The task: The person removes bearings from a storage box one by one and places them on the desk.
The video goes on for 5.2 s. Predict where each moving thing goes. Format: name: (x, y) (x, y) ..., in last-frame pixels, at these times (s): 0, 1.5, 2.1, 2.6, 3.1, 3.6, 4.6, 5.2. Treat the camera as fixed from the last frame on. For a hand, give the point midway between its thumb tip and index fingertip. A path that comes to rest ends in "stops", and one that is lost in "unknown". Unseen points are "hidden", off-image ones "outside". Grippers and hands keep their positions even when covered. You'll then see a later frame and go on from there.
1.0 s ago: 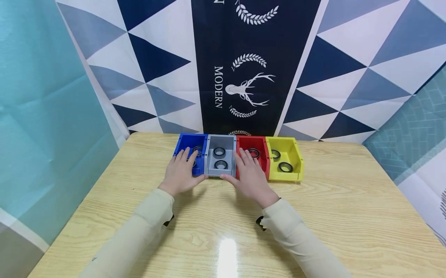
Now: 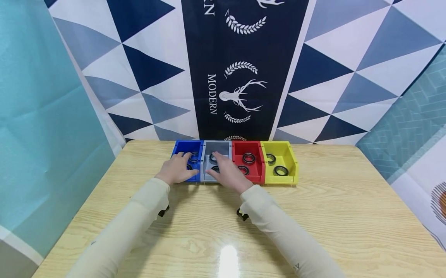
right hand: (216, 162) (208, 160) stops

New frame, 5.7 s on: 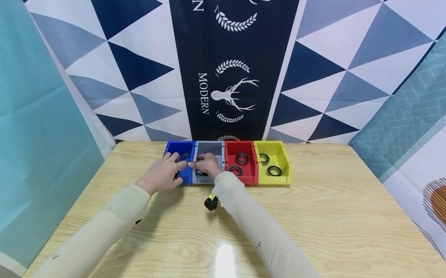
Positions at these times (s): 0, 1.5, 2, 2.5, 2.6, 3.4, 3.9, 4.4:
black ring bearing: (177, 175) (174, 189) (174, 193) (174, 194) (174, 195) stops
left hand: (192, 171) (188, 191) (187, 197) (188, 199) stops

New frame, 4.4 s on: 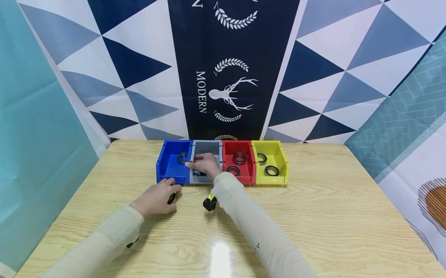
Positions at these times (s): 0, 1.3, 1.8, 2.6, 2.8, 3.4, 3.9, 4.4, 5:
left hand: (185, 201) (185, 202) (190, 192) (191, 157) (194, 156) stops

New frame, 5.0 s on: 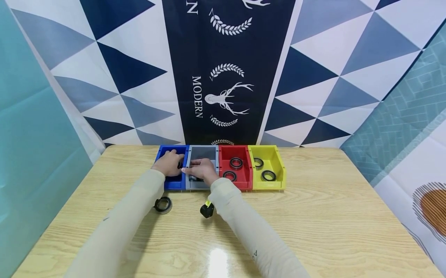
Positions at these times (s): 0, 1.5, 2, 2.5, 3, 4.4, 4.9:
black ring bearing: (180, 164) (176, 165) (174, 169) (171, 174) (168, 182) (167, 213) (162, 222)
left hand: (191, 162) (189, 166) (188, 170) (183, 176) (181, 184) (180, 216) (176, 224)

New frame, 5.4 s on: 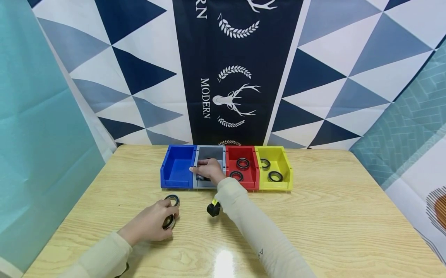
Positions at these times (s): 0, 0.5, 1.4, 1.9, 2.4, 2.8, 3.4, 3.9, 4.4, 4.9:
left hand: (181, 226) (179, 227) (180, 227) (192, 204) (209, 181) (219, 169) (225, 169) stops
right hand: (201, 165) (201, 165) (202, 165) (227, 152) (233, 162) stops

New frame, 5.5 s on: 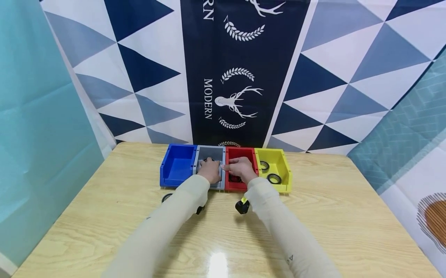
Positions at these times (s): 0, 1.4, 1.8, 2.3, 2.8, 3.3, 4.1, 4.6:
black ring bearing: hidden (212, 178) (210, 181) (206, 183) (204, 187) (204, 191) (203, 199) (204, 201)
left hand: (228, 170) (228, 175) (227, 177) (221, 185) (219, 189) (219, 194) (216, 202) (216, 205)

